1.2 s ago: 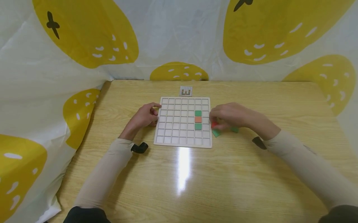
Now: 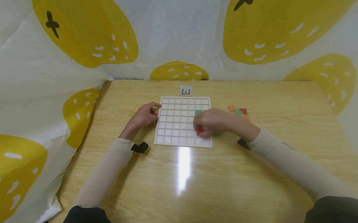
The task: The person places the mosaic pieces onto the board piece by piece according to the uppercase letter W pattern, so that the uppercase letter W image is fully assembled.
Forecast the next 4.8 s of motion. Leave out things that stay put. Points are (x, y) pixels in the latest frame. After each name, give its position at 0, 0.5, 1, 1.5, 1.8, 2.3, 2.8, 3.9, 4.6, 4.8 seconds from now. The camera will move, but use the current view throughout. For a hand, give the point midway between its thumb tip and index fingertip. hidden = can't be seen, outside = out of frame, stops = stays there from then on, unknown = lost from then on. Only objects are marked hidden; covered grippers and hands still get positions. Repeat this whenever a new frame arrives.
right hand: (204, 133) (203, 133) (202, 133) (206, 131) (212, 128) (220, 132) (222, 133) (225, 130) stops

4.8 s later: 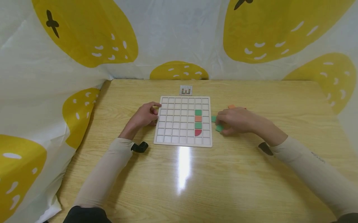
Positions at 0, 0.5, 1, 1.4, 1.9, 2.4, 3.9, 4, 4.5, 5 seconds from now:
green square tile: (219, 128) (217, 125) (212, 124) (207, 123) (202, 125) (195, 128) (191, 132) stops
right hand: (224, 130) (222, 126) (217, 125) (213, 124) (206, 125) (199, 130) (196, 132) (197, 131) (207, 124) (217, 117)

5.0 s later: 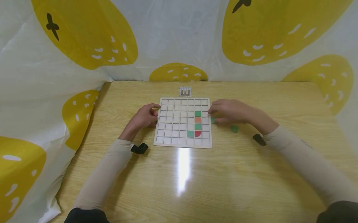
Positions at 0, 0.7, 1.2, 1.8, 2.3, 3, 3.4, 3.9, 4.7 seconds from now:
orange square tile: (231, 108) (231, 108) (231, 108) (230, 108) (228, 108) (229, 109) (228, 108) (226, 108) (221, 110)
right hand: (216, 118) (230, 109) (234, 107) (235, 110) (233, 110) (233, 112) (233, 111) (232, 110) (227, 111)

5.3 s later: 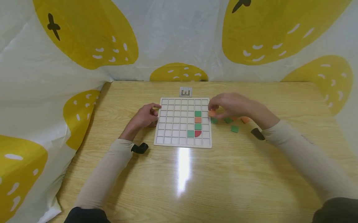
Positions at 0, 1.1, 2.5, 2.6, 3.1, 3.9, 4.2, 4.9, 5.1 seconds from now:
orange square tile: (212, 113) (197, 122) (183, 133) stops
right hand: (216, 114) (202, 122) (188, 133) (188, 134) (188, 132) (203, 126) (209, 124) (219, 122) (219, 121)

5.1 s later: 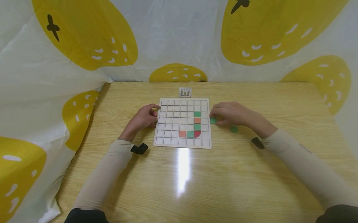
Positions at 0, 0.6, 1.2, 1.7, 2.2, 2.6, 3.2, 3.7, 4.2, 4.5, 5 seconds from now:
green square tile: (214, 121) (216, 119) (217, 119) (217, 119) (218, 118) (217, 117) (217, 117) (214, 116) (209, 115) (206, 116) (199, 118)
right hand: (218, 121) (221, 121) (223, 121) (223, 121) (223, 121) (222, 120) (221, 119) (219, 118) (213, 117) (210, 118) (203, 119)

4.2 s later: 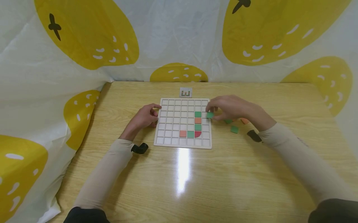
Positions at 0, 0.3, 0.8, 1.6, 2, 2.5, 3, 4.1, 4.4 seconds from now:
green square tile: (210, 115) (206, 116) (200, 118) (189, 122) (186, 124) (184, 126) stops
right hand: (214, 117) (210, 118) (204, 119) (193, 123) (190, 125) (187, 128) (188, 127) (209, 119) (217, 118)

